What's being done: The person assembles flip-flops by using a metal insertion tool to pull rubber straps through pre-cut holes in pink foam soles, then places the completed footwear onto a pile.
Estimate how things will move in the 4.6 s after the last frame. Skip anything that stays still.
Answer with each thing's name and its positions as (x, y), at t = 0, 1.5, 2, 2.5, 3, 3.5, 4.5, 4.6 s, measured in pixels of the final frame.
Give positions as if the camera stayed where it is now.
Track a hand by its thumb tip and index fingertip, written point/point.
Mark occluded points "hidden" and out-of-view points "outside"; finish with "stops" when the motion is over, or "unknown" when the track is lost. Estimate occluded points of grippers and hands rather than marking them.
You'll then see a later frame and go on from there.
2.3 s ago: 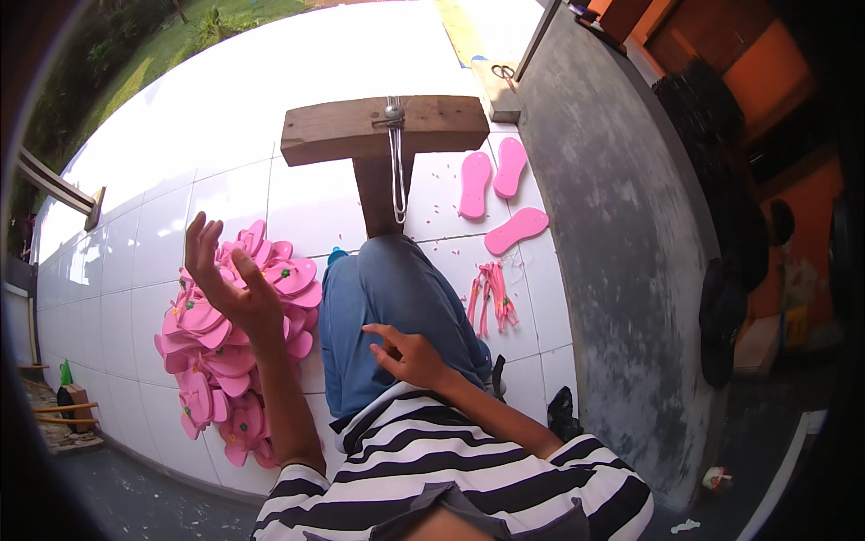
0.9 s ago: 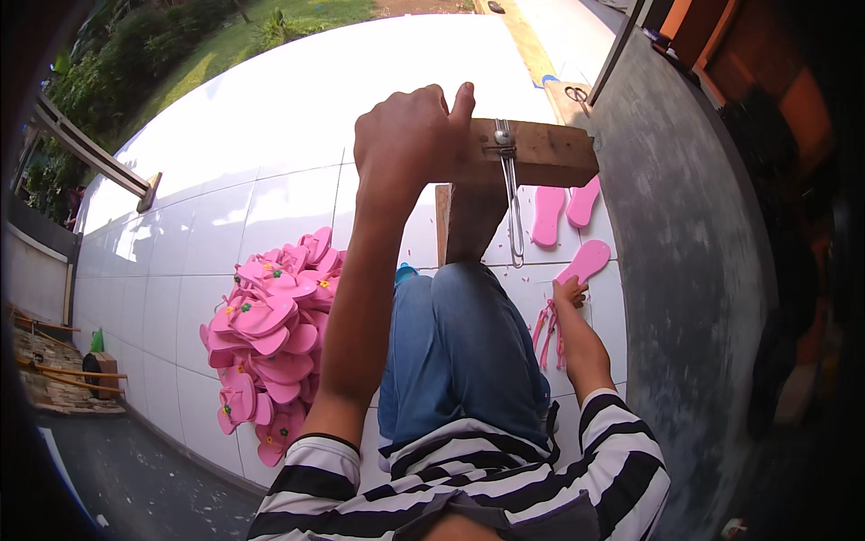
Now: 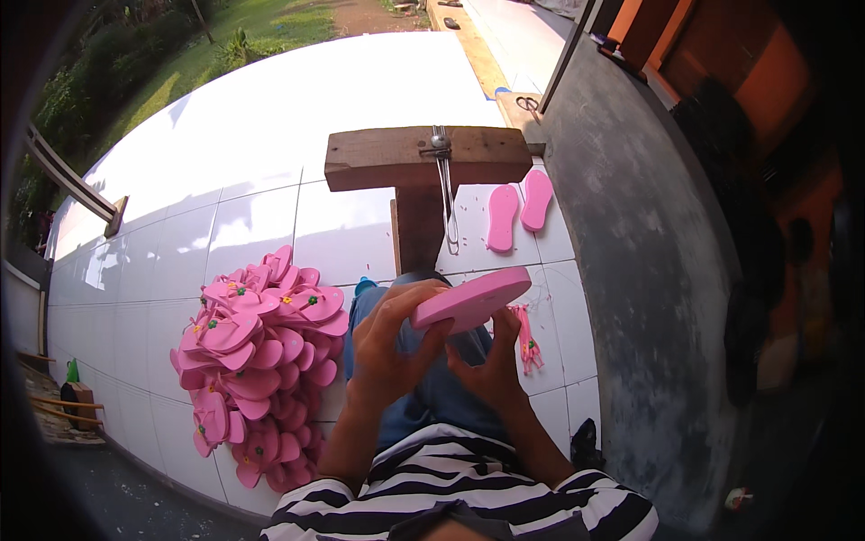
pink foam sole: (472, 300) (444, 262) (434, 224) (421, 189) (423, 193) (427, 196) (434, 178) (435, 178)
bundle of pink straps: (527, 338) (527, 338) (527, 338) (527, 338) (520, 334) (522, 307) (526, 271) (526, 271)
left hand: (454, 329)/(433, 287) (450, 271)/(416, 247) (433, 197)/(396, 173) (442, 94)/(429, 96) (421, 89)/(429, 95) (437, 93)/(432, 127) (430, 144)/(431, 111) (430, 146)/(431, 110)
right hand: (451, 348)/(492, 304) (465, 278)/(475, 252) (451, 227)/(474, 203) (441, 195)/(489, 187) (499, 320)/(518, 310) (518, 291)/(531, 297) (540, 216)/(533, 221) (538, 217)/(532, 222)

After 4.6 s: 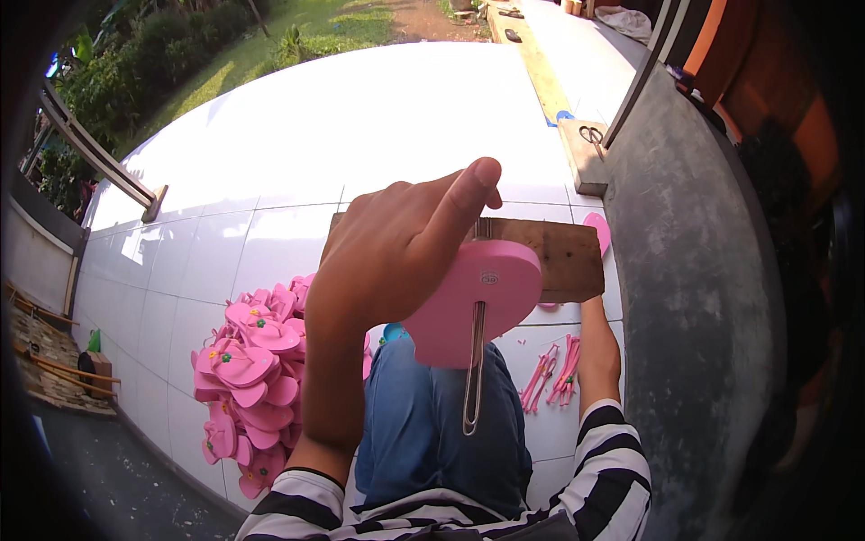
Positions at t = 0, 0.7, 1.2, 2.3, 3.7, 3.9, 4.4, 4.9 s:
pink foam sole: (470, 300) (467, 305) (488, 306) (460, 295) (463, 288) stops
pink foam sole: (596, 234) (596, 234) (596, 234) (596, 234) (591, 308) (599, 341) (485, 431) (468, 458)
pink foam sole: (549, 303) (550, 230) (570, 234) (549, 298) (547, 307) stops
left hand: (474, 234)/(481, 184) (459, 233)/(497, 154) (492, 235)/(517, 140) (477, 205)/(490, 171) (469, 137)/(470, 175) (400, 138)/(432, 155) (465, 450)/(452, 421) (433, 465)/(441, 463)
right hand: (594, 264)/(587, 268) (586, 263)/(582, 270) (571, 264)/(592, 251) (529, 292)/(547, 270) (570, 332)/(589, 336) (594, 351)/(580, 347) (473, 454)/(531, 415) (459, 467)/(474, 462)

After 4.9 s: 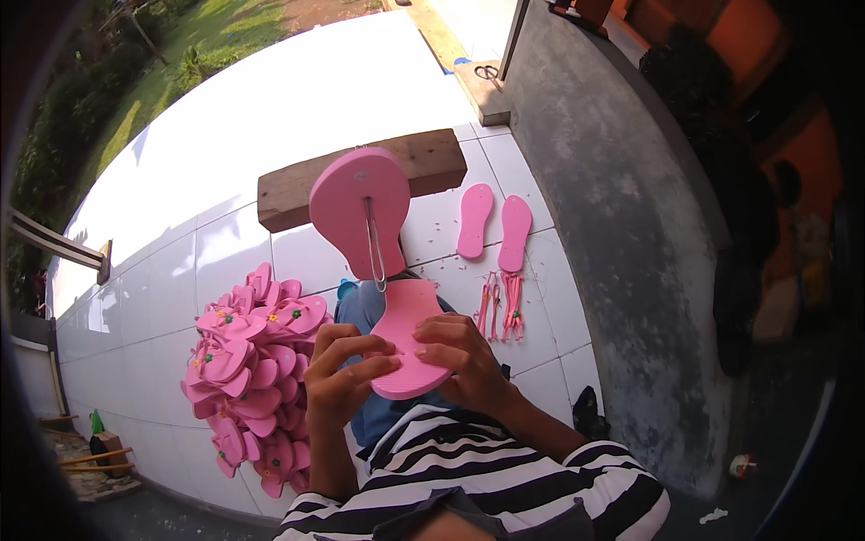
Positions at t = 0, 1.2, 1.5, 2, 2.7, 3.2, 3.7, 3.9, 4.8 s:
pink foam sole: (409, 341) (359, 268) (370, 226) (376, 218) stops
left hand: (393, 369)/(395, 359) (373, 255)/(335, 236) (360, 199)/(313, 185) (312, 273)/(304, 250) (335, 170)/(319, 118) (348, 162)/(323, 141) (324, 166)/(312, 160) (330, 161)/(316, 160) (324, 163)/(311, 165)
right hand: (418, 367)/(421, 349) (399, 269)/(422, 206) (393, 203)/(473, 142) (395, 284)/(400, 267) (387, 293)/(391, 282) (355, 310)/(352, 292) (365, 308)/(354, 289) (364, 307)/(355, 286) (436, 305)/(406, 247)

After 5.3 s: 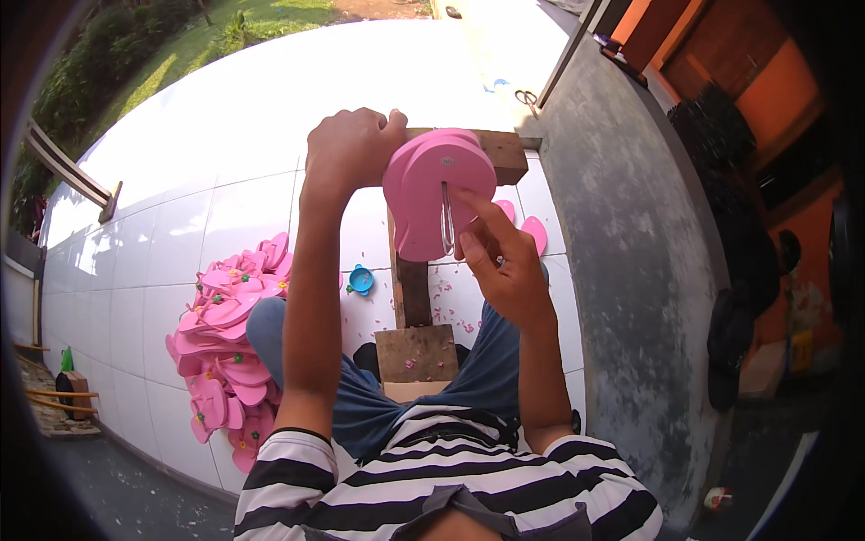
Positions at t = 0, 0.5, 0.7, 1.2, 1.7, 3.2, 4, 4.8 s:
pink rubber strap: (496, 317) (496, 317) (496, 317) (496, 317) (496, 317) (496, 317) (497, 312) (481, 386)
pink rubber strap: (488, 319) (488, 319) (488, 319) (488, 319) (488, 319) (488, 319) (478, 298) (454, 362)
left hand: (390, 138)/(375, 140) (395, 120)/(376, 147) (392, 117)/(375, 148) (394, 133)/(378, 139) (391, 137)/(375, 137) (378, 141)/(378, 112) (429, 333)/(428, 311) (452, 396)/(456, 375)
right hand: (470, 246)/(454, 201) (468, 273)/(451, 237) (468, 271)/(443, 227) (462, 265)/(449, 232) (481, 269)/(489, 231) (501, 337)/(520, 333) (500, 320)/(502, 323) (469, 428)/(464, 399)

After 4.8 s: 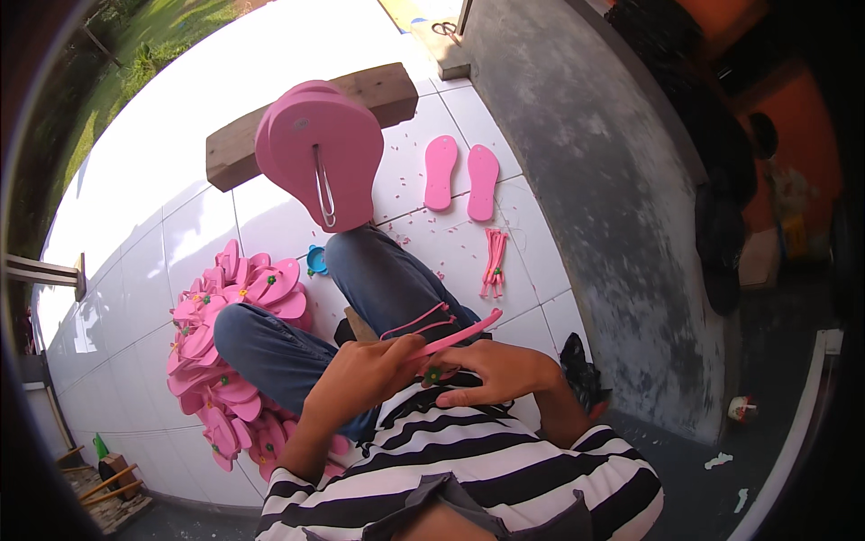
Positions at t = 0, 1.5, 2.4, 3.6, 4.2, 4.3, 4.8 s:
pink foam sole: (324, 160) (324, 160) (324, 160) (325, 171) (337, 182) (344, 201) (414, 348)
pink rubber strap: (449, 344) (448, 303) (390, 204) (428, 211) (377, 241) (391, 274) (451, 401)
pink rubber strap: (416, 323) (363, 338) (384, 366) stops
left hand: (419, 363)/(415, 341) (334, 337)/(334, 344) (324, 268)/(318, 259) (323, 143)/(296, 131) (302, 173)/(306, 143) (304, 187)/(308, 155) (391, 335)/(374, 313)
right hand: (443, 394)/(434, 362) (462, 285)/(472, 275) (384, 217)/(385, 199) (366, 220)/(367, 214) (324, 187)/(322, 140) (330, 199)/(327, 158) (408, 338)/(429, 300)

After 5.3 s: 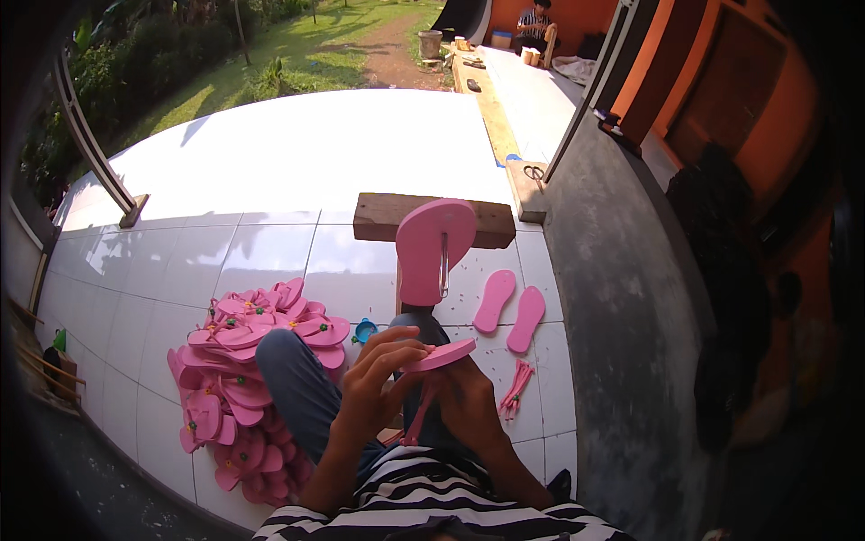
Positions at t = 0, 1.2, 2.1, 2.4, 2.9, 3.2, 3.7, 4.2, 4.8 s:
pink foam sole: (438, 357) (448, 338) (475, 286) (462, 307) (461, 306) (460, 279) (453, 248) stops
pink rubber strap: (422, 410) (441, 381) (443, 348) (473, 372) (475, 364) (475, 359) (464, 351) (450, 340) (451, 346)
left hand: (426, 371)/(420, 352) (429, 350)/(422, 324) (448, 294)/(439, 270) (436, 314)/(429, 286) (429, 318)/(419, 300) (437, 290)/(422, 260) (425, 274)/(418, 270) (438, 364)/(438, 363) (435, 361)/(434, 344)
right hand: (437, 372)/(433, 357) (442, 349)/(451, 321) (452, 311)/(490, 261) (459, 320)/(475, 297) (453, 325)/(470, 301) (450, 306)/(486, 253) (456, 284)/(495, 277) (484, 383)/(473, 385) (473, 397)/(469, 391)

